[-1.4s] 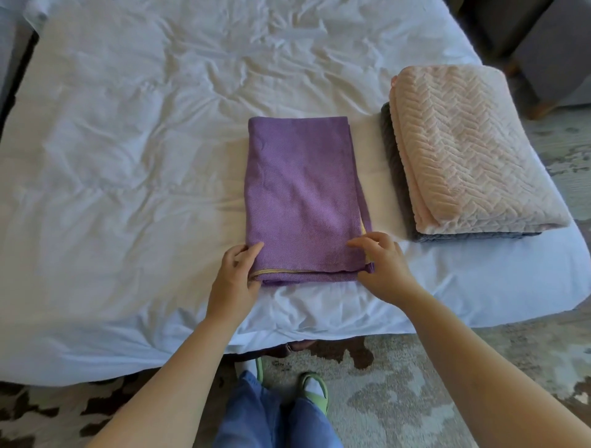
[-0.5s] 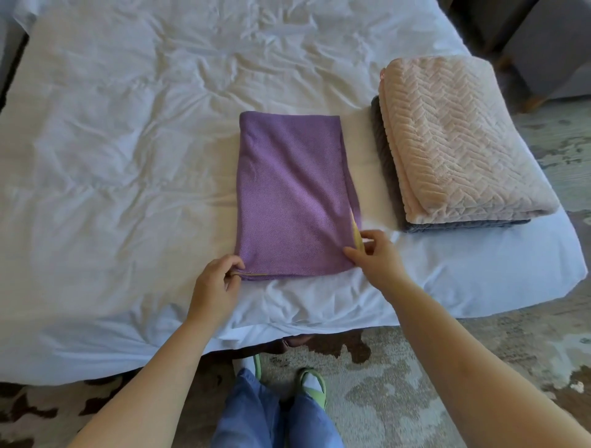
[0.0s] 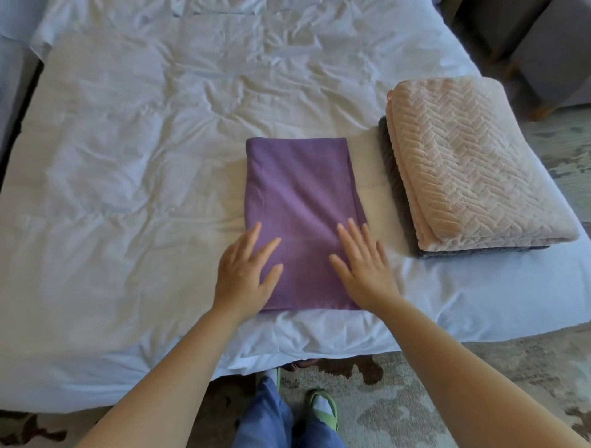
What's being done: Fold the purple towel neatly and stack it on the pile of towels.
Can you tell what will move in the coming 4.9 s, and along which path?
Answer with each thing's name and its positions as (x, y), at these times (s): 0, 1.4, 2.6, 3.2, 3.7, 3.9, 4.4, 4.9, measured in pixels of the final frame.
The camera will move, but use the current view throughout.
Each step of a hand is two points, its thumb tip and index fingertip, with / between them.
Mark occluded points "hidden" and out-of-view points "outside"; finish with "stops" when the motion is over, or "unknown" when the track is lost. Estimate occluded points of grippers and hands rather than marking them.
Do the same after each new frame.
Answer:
purple towel: (303, 220) (302, 207) (398, 116) (478, 156) (489, 141) (498, 135) (482, 155) (474, 156)
left hand: (280, 267)/(276, 243) (267, 149)/(258, 142) (342, 40)/(329, 34) (418, 88)/(389, 94) (467, 168)/(431, 167) (451, 160)/(426, 167) (440, 156)/(412, 165) (415, 109)/(402, 120)
right hand: (333, 256)/(341, 224) (329, 141)/(344, 131) (462, 138)/(485, 152) (543, 160)/(554, 177) (556, 169)/(552, 175) (575, 146)/(571, 158) (540, 142)/(531, 154) (510, 83)/(510, 85)

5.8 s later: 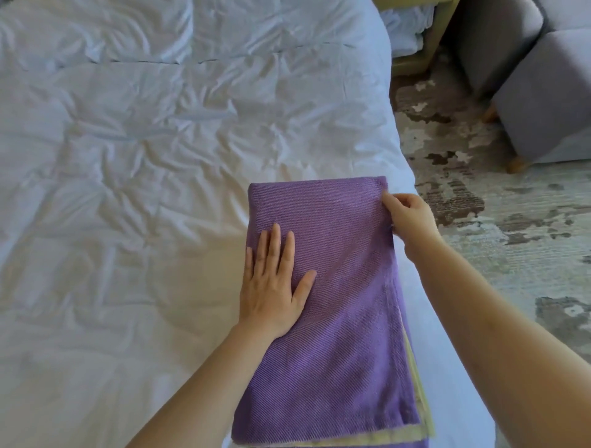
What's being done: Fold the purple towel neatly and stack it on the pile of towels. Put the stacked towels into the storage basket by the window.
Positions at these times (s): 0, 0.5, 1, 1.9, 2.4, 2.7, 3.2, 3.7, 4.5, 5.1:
purple towel: (328, 305) (329, 308) (324, 305) (343, 319) (367, 329) (367, 329) (367, 315) (360, 319) outside hidden
left hand: (311, 271)/(287, 230) (344, 312)/(341, 267) (349, 339)/(350, 294) (312, 338)/(304, 340) (357, 355)/(328, 300) (357, 311)/(375, 271) (343, 229)/(349, 196) (335, 224)/(330, 237) outside/(522, 279) unknown
right hand: (381, 192)/(382, 200) (379, 307)/(392, 317) (377, 330)/(393, 294) (445, 372)/(445, 368) (484, 406)/(555, 408) (411, 374)/(463, 369) (435, 371)/(476, 373) (435, 387)/(476, 393) outside unknown

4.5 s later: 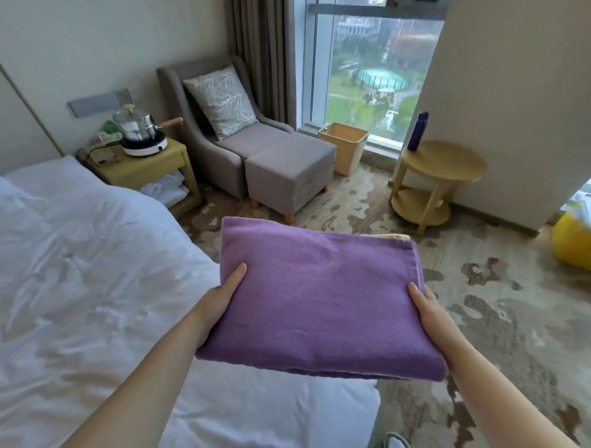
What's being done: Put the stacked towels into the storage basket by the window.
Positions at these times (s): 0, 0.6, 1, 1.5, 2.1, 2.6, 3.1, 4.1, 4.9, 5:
purple towel: (321, 296) (458, 197) (436, 164) (393, 107) (386, 76) (372, 70) (369, 64) (357, 96) (345, 121) (344, 122)
pink herringbone towel: hidden (453, 251) (434, 206) (393, 140) (389, 101) (373, 90) (370, 82) hidden hidden hidden
dark gray towel: (328, 375) (450, 254) (432, 208) (389, 141) (385, 101) (369, 91) (367, 82) hidden hidden hidden
left hand: (243, 261)/(251, 283) (403, 180)/(387, 201) (395, 147)/(380, 169) (366, 91)/(357, 113) (364, 68)/(359, 84) (353, 61)/(350, 73) (354, 57)/(353, 68) (346, 95)/(345, 98) (337, 121)/(335, 122) (337, 123)/(335, 122)
right hand: (408, 285)/(402, 280) (511, 194)/(502, 197) (481, 166)/(476, 171) (431, 115)/(430, 122) (414, 80)/(413, 83) (396, 73)/(396, 79) (391, 65)/(390, 74) (374, 101)/(375, 101) (357, 123)/(359, 122) (357, 123)/(359, 122)

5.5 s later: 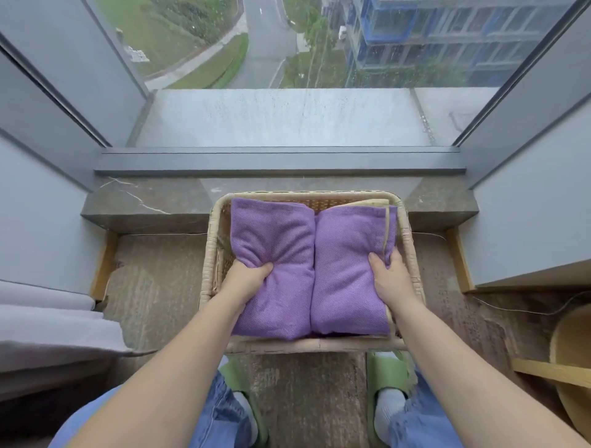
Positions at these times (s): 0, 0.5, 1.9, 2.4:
purple towel: (314, 270) (306, 275) (304, 285) (306, 285)
left hand: (274, 262)/(260, 253) (274, 271)/(268, 268) (251, 299)/(258, 252) (263, 266)/(254, 243)
right hand: (370, 251)/(374, 240) (350, 262)/(353, 260) (349, 314)/(337, 256) (331, 258)/(344, 239)

